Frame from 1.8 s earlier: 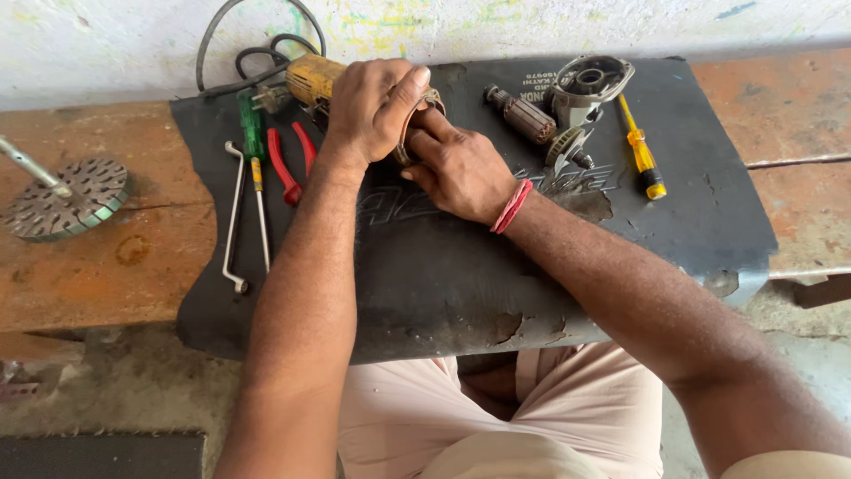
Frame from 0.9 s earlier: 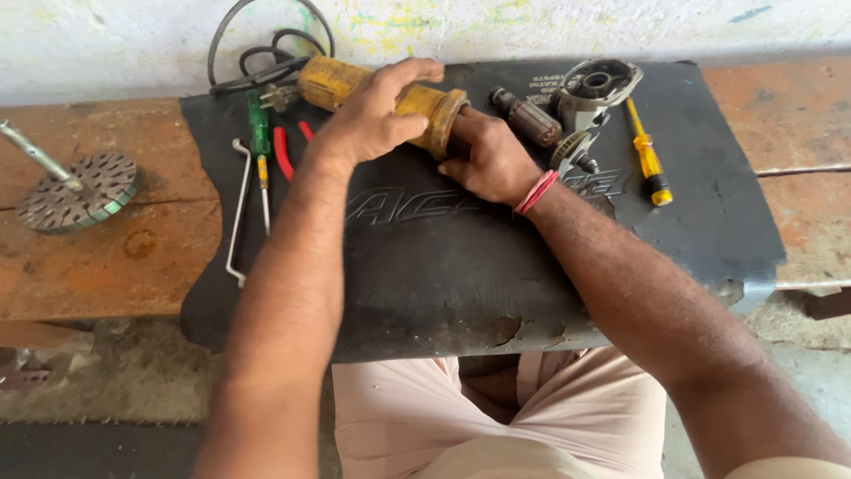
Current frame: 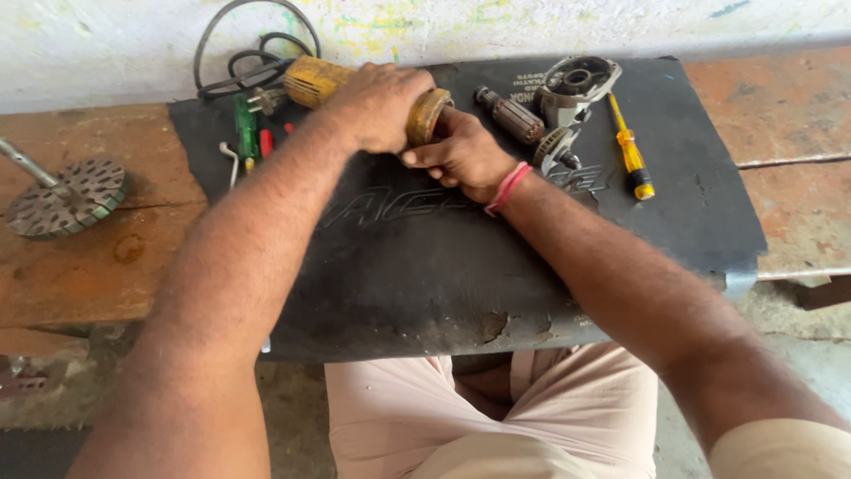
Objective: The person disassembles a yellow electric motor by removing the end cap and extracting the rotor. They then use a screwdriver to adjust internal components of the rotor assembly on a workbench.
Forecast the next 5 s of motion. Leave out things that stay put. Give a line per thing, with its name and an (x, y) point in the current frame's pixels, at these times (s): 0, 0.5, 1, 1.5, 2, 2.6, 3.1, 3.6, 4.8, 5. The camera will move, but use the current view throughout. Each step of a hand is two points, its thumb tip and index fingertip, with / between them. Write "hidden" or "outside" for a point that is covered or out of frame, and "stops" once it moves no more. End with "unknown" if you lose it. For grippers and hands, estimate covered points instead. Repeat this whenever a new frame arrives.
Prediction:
yellow grinder motor housing: (367, 98) (368, 96) (369, 95) (370, 90) (372, 87) (375, 84) (387, 83) (378, 84) (384, 87) (386, 88)
red-handled pliers: (273, 141) (273, 141) (273, 141) (273, 141) (273, 141) (273, 141) (273, 141) (273, 141) (89, 397) hidden
left hand: (408, 153)/(428, 94) (414, 163)/(405, 94) (410, 163)/(421, 89) (421, 161)/(438, 89) (422, 161)/(437, 88) (447, 54)/(429, 82) (450, 61)/(438, 76) (443, 62)/(438, 61) (37, 404)/(60, 365) (197, 422)/(203, 416)
right hand: (406, 155)/(410, 129) (406, 149)/(412, 128) (419, 139)/(418, 133) (443, 123)/(430, 122) (456, 140)/(448, 121) (435, 161)/(431, 124) (423, 168)/(428, 135) stops

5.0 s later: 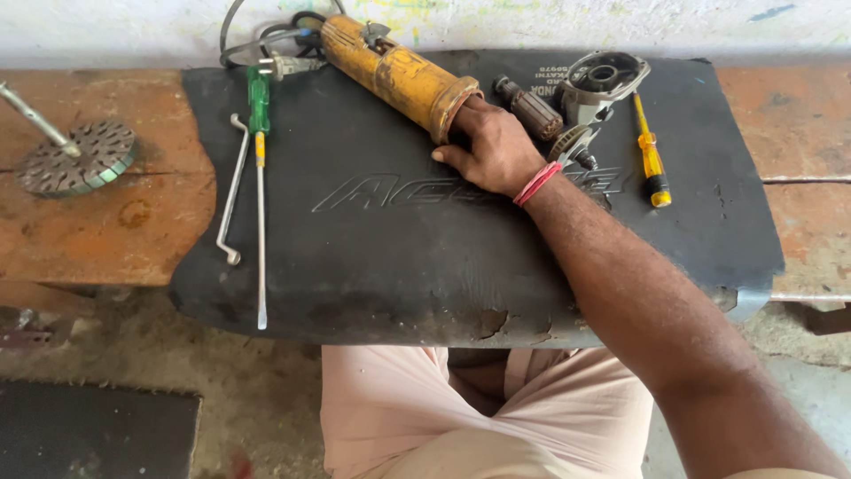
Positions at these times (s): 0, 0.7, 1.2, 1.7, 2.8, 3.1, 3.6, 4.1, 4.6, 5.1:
yellow grinder motor housing: (399, 76) (400, 80) (389, 81) (388, 77) (389, 80) (386, 79) (392, 79) (378, 67) (380, 72) (369, 67)
orange plastic baffle ring: hidden hidden hidden (464, 103) (522, 65) (523, 66) hidden hidden hidden (532, 125)
left hand: (197, 405)/(203, 399) (341, 392)/(366, 375) (453, 56)/(431, 79) (435, 64)/(432, 75) (443, 59)/(433, 67) (453, 99)/(440, 64) (358, 21)/(358, 43) (392, 52)/(391, 92) (387, 56)/(384, 92) (374, 54)/(395, 65)
right hand: (439, 158)/(442, 126) (439, 162)/(445, 129) (445, 160)/(441, 133) (441, 116)/(441, 119) (493, 99)/(508, 95) (506, 104)/(508, 86) (415, 147)/(446, 37) (408, 135)/(428, 45) (413, 148)/(436, 46) (405, 129)/(419, 53)

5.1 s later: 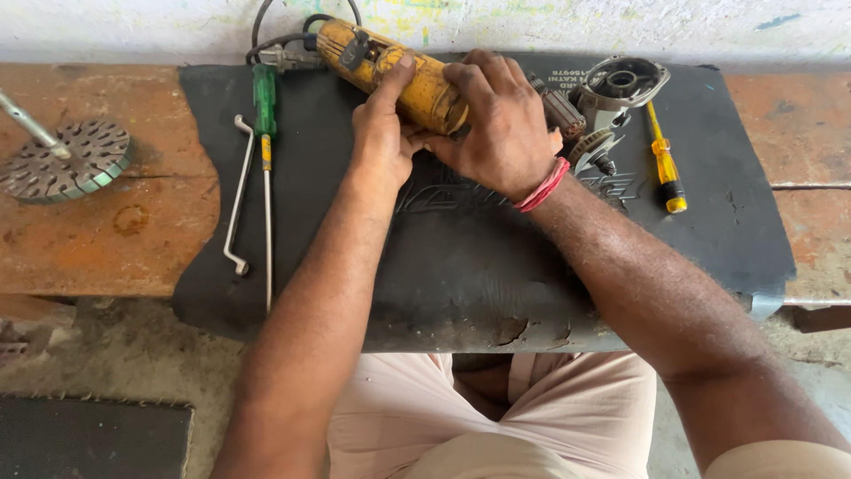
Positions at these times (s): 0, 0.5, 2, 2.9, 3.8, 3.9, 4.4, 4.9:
yellow grinder motor housing: (394, 75) (422, 62) (364, 53) (376, 76) (363, 81) (363, 81) (370, 77) (379, 68)
black power cord: (295, 29) hidden (343, 32) (366, 21) (365, 23) (366, 25) (368, 22) (371, 19)
left hand: (400, 62)/(416, 71) (447, 86)/(384, 25) (331, 47)/(360, 30) (318, 59)/(376, 42) (309, 66)/(366, 57) (310, 64)/(365, 56) (314, 62)/(370, 51) (317, 60)/(379, 44)
right hand: (430, 141)/(452, 65) (508, 53)/(504, 51) (454, 119)/(464, 75) (439, 166)/(440, 57) (437, 186)/(436, 63) (438, 187)/(435, 65) (438, 181)/(438, 65) (449, 150)/(449, 65)

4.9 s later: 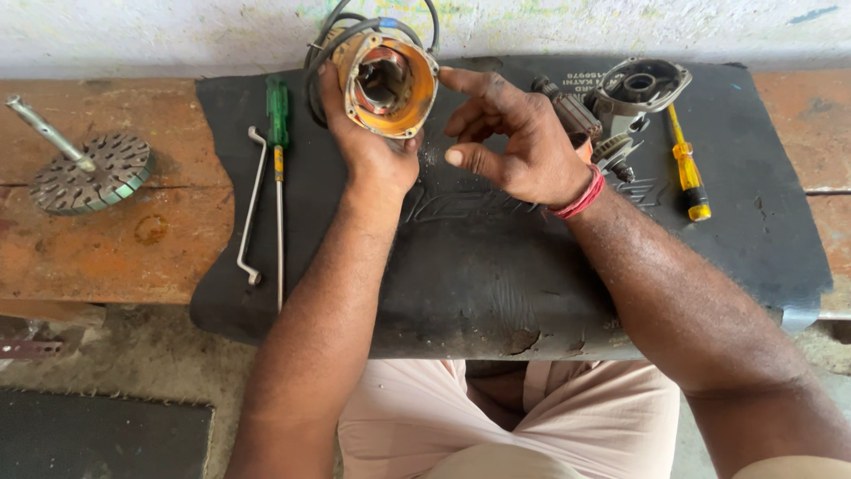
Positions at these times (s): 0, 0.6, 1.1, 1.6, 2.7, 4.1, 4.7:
yellow grinder motor housing: (380, 77) (385, 79) (406, 62) (428, 71) (491, 91) (416, 124) (425, 108)
black power cord: (375, 27) (355, 24) (346, 58) (418, 53) (571, 55) hidden (647, 52)
left hand: (318, 72)/(380, 53) (352, 64)/(401, 59) (440, 86)/(398, 63) (455, 92)/(417, 60) (480, 153)/(467, 59) (427, 143)/(413, 94) (436, 152)/(430, 72)
right hand: (450, 160)/(447, 74) (485, 92)/(472, 68) (460, 114)/(477, 51) (459, 102)/(489, 58) outside unknown

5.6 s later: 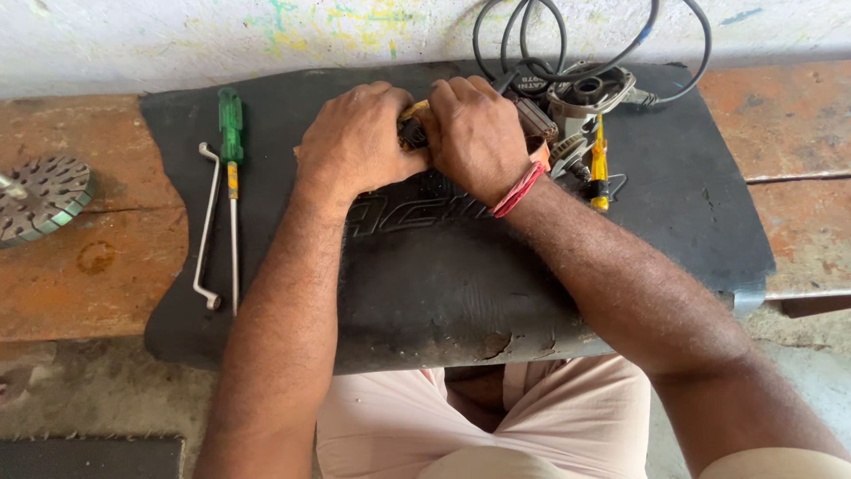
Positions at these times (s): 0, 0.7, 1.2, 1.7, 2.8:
yellow grinder motor housing: (399, 130) (407, 134) (410, 137) (409, 148) (395, 136)
left hand: (426, 153)/(402, 117) (432, 120)/(430, 80) (434, 112)/(428, 97) (431, 108)/(422, 101) (444, 128)/(431, 96)
right hand: (424, 111)/(443, 109) (459, 110)/(454, 75) (451, 153)/(446, 86) (452, 154)/(451, 88) unknown

